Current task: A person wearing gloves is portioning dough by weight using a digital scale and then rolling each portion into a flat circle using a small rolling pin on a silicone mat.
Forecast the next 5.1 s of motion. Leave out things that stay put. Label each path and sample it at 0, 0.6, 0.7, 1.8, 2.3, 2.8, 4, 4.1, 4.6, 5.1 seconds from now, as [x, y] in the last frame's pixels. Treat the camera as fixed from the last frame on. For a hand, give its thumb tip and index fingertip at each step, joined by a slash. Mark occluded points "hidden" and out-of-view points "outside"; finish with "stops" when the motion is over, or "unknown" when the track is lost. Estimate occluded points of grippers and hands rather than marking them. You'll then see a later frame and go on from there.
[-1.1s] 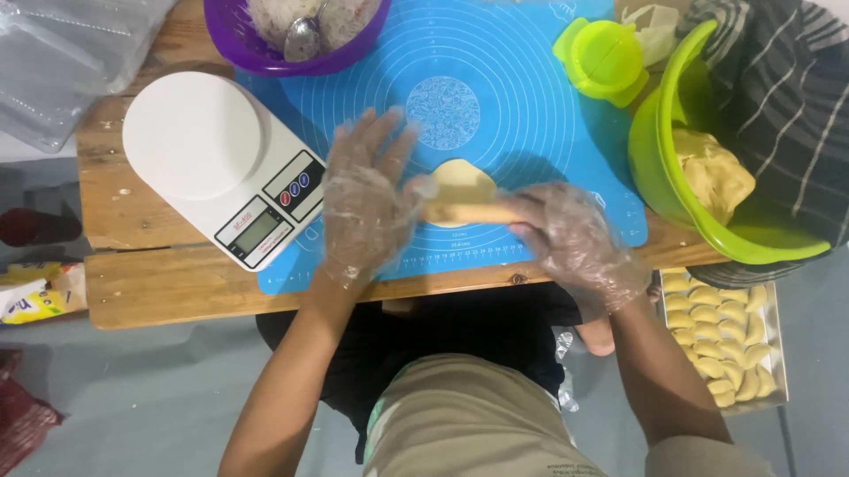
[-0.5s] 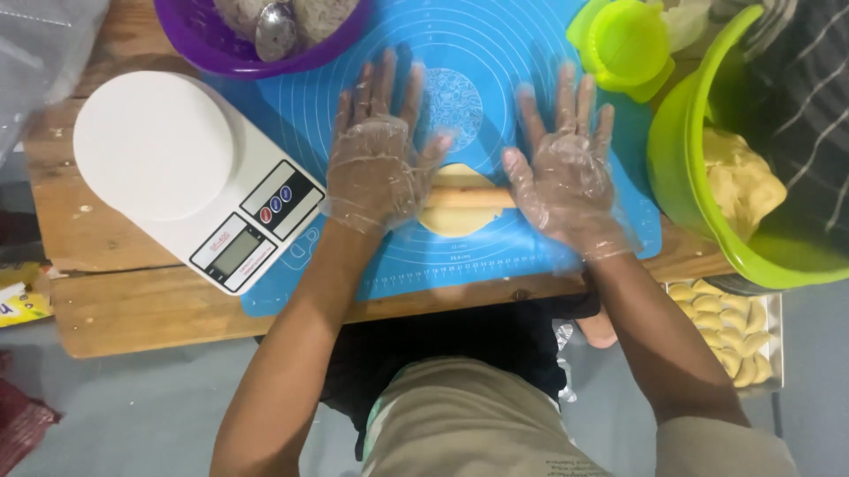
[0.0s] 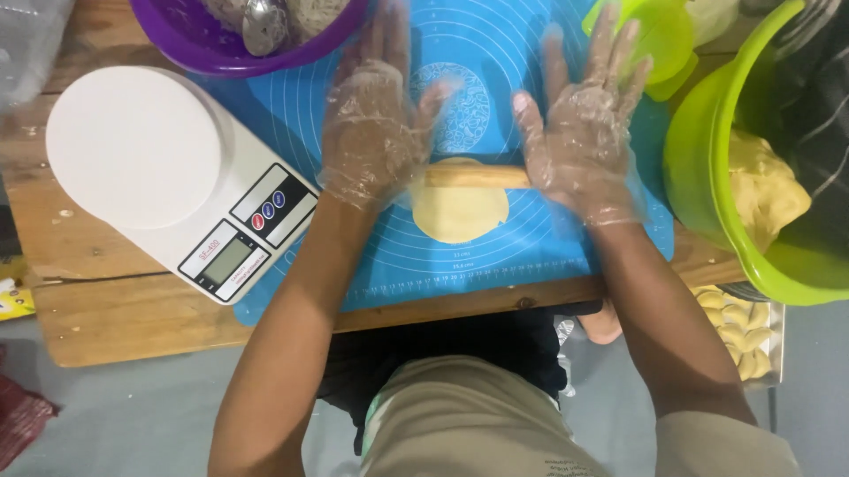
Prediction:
small wooden rolling pin: [474, 175] [471, 151] [470, 153] [492, 152] [493, 150] [477, 161] [497, 134] [498, 122] [485, 149] [482, 167]
left hand: [450, 82]/[396, 13] [440, 38]/outside [426, 32]/outside [418, 66]/[427, 19] [386, 82]/[395, 49] [448, 89]/[421, 19] [474, 58]/[424, 59] [466, 71]/[439, 84] [446, 74]/[427, 75] [417, 99]/[418, 93]
right hand: [520, 98]/[554, 24] [523, 43]/outside [523, 44]/outside [537, 35]/outside [539, 23]/[546, 12] [516, 75]/[538, 55] [566, 26]/outside [557, 42]/[562, 53] [521, 65]/[531, 43] [516, 79]/outside

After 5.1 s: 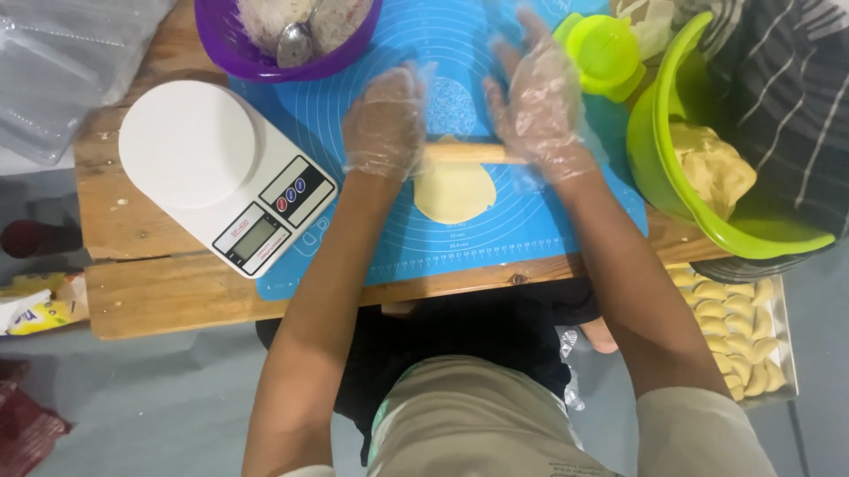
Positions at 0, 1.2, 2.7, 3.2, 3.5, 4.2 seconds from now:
small wooden rolling pin: [467, 154] [461, 211] [604, 192] [615, 174] stops
flat pale yellow dough piece: [454, 183] [454, 183] [453, 188] [454, 190] [464, 197] [480, 204]
left hand: [411, 104]/[412, 100] [429, 204]/[397, 155] [430, 161]/[420, 146] [427, 162]/[428, 152] [464, 165]/[466, 168] [445, 189]/[433, 204]
right hand: [487, 74]/[524, 7] [495, 179]/[506, 133] [598, 218]/[626, 211] [589, 205]/[648, 190] [532, 218]/[542, 181] [504, 193]/[504, 164]

